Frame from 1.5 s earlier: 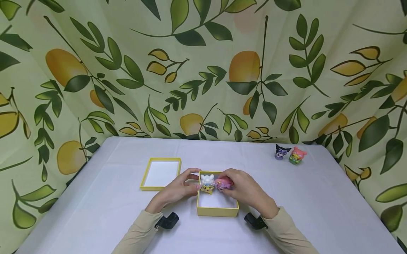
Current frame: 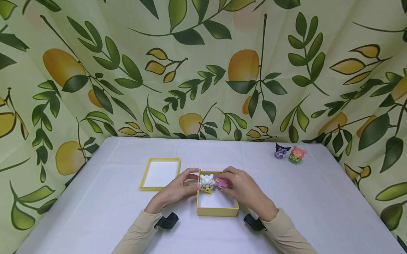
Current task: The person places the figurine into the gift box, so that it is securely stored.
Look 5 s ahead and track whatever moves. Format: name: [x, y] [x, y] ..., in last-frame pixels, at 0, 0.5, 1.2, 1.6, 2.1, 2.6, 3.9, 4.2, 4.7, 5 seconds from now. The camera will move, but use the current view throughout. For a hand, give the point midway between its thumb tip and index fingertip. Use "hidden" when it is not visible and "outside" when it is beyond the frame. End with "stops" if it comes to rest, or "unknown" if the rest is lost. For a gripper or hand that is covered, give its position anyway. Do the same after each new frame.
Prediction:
right hand: [221, 185] [223, 185] [226, 182] [231, 178] [238, 173] [246, 167] [270, 157] [277, 154] [285, 153] [289, 152]

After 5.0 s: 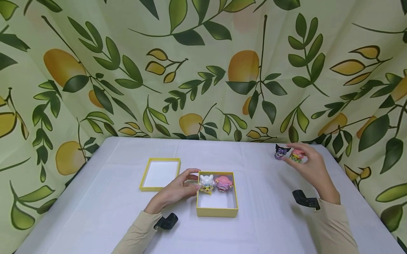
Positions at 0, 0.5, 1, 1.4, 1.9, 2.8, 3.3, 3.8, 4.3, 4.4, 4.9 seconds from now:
right hand: [289, 153] [292, 154] [296, 155] [298, 153] [298, 152] [296, 153] [297, 154] [298, 154] [299, 155] [299, 155] [297, 157]

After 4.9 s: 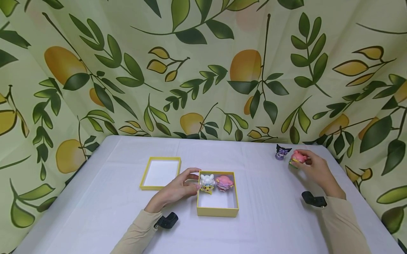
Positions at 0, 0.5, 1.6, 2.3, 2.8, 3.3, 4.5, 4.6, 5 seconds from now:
coral pink and green figurine: [298, 159] [291, 159] [275, 158] [263, 160] [255, 163] [248, 166] [229, 176] [227, 177] [220, 184]
right hand: [298, 158] [293, 158] [276, 159] [262, 162] [253, 165] [245, 168] [227, 180] [225, 182] [218, 188]

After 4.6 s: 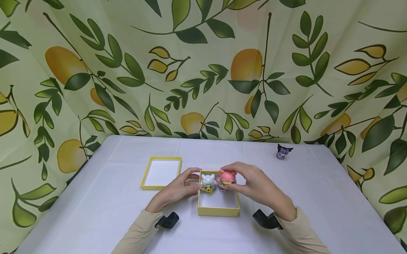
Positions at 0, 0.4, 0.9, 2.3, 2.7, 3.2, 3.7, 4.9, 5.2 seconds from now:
coral pink and green figurine: [228, 177] [221, 183] [214, 191] [209, 198] stops
right hand: [226, 182] [219, 188] [212, 197] [209, 202] stops

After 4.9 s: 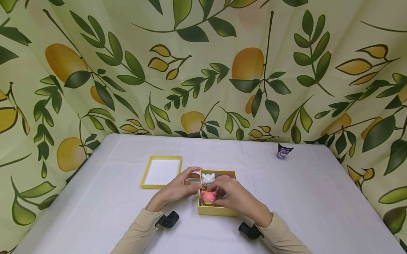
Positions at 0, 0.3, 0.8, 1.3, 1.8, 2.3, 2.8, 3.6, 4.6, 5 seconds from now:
right hand: [211, 202] [211, 202] [213, 200] [217, 193] [223, 185] [229, 180] [238, 174] [250, 165] [264, 158] [271, 156]

